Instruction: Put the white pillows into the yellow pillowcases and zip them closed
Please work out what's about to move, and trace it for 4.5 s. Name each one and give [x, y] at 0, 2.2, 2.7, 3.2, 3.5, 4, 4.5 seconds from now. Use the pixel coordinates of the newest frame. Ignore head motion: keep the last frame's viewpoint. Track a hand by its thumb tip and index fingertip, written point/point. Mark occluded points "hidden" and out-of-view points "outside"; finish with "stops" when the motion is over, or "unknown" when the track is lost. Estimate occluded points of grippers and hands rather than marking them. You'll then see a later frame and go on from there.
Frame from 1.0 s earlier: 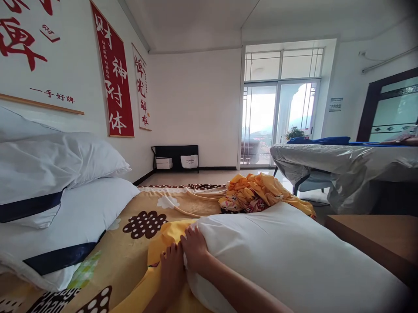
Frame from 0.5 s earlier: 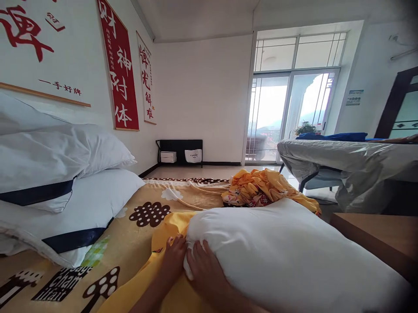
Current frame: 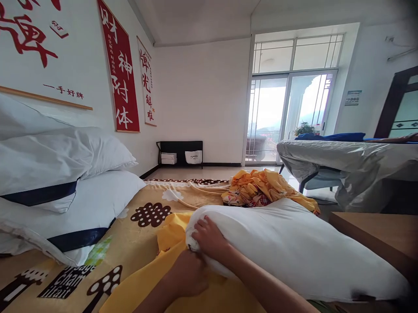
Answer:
white pillow with navy trim: [284, 250] [280, 248] [279, 247] [292, 248] [297, 248] [299, 266] [283, 263]
yellow pillowcase with carrot print: [160, 265] [177, 247] [175, 250] [171, 269] stops
left hand: [201, 277]/[201, 274] [239, 306]/[230, 308] [193, 253]/[186, 258] [184, 229]/[191, 219] [202, 216]/[206, 210] unknown
right hand: [197, 239]/[196, 239] [215, 216]/[213, 207] [218, 235]/[220, 225] [221, 244]/[225, 238] [215, 254]/[218, 249] [229, 226]/[230, 224] outside/[264, 305]

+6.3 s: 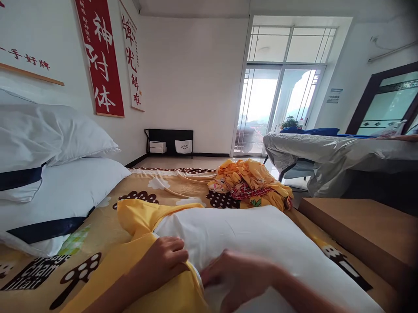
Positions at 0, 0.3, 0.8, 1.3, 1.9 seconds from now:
white pillow with navy trim: [251, 252] [247, 257] [275, 231] [282, 236] [291, 243]
yellow pillowcase with carrot print: [140, 256] [144, 258] [151, 235] [160, 191] [155, 190]
left hand: [190, 256]/[178, 265] [190, 258]/[173, 251] [222, 262]/[198, 234] [182, 228]/[183, 224] [193, 176]/[197, 175]
right hand: [211, 287]/[199, 285] [219, 209]/[220, 204] [220, 191]/[227, 190] [224, 209]/[232, 211] [227, 228]/[228, 234]

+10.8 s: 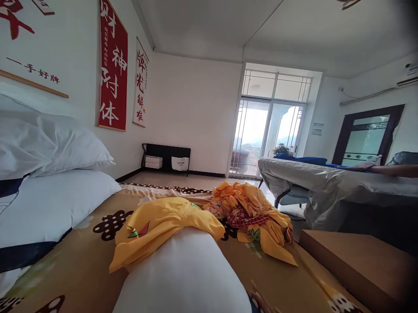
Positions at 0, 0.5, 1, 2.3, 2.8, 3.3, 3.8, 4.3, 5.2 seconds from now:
white pillow with navy trim: [183, 274] [172, 249] [170, 271] [168, 285] [173, 273] [175, 278] [174, 276] [171, 279] [174, 269]
yellow pillowcase with carrot print: [167, 222] [167, 222] [167, 222] [167, 222] [167, 222] [167, 222] [167, 222] [171, 215] [171, 212]

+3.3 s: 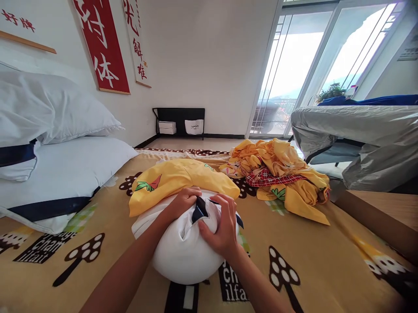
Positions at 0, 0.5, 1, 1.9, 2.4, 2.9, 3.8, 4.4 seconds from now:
white pillow with navy trim: [186, 239] [185, 237] [183, 237] [185, 230] [185, 217] [185, 211] [196, 202] [193, 201]
yellow pillowcase with carrot print: [182, 177] [182, 177] [181, 177] [183, 175] [180, 171] [177, 171] [170, 169] [168, 170]
left hand: [198, 199]/[196, 205] [196, 206]/[190, 212] [169, 190]/[174, 193] [169, 188]/[174, 186] [163, 181]/[159, 185] [157, 193]/[158, 193] [160, 191]/[157, 193] [148, 210]/[149, 200]
right hand: [203, 217]/[211, 200] [172, 257]/[204, 225] [181, 227]/[178, 211] [182, 216]/[171, 203] [183, 198]/[175, 192] [183, 187]/[179, 187] [196, 176]/[194, 172] [189, 175]/[188, 173]

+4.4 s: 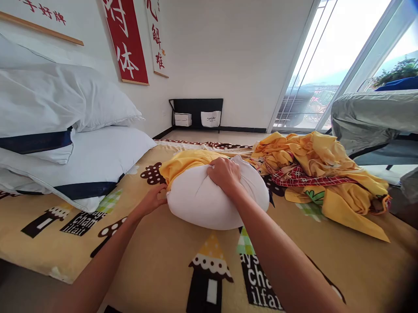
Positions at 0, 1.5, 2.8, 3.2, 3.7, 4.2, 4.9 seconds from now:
white pillow with navy trim: [216, 196] [219, 252] [225, 228] [235, 220] [250, 208] [247, 203] [273, 199]
yellow pillowcase with carrot print: [188, 162] [202, 182] [190, 180] [186, 179] [182, 176] [183, 176] [196, 160]
left hand: [169, 200]/[170, 190] [156, 235]/[154, 233] [185, 208]/[177, 212] [197, 219]/[189, 209] [194, 201]/[189, 193] [179, 208]/[179, 201] [193, 185]/[194, 189]
right hand: [213, 168]/[211, 166] [216, 226]/[201, 213] [221, 192]/[214, 192] [236, 173]/[233, 176] [201, 214]/[196, 190] [211, 191]/[205, 176] [208, 221]/[200, 201]

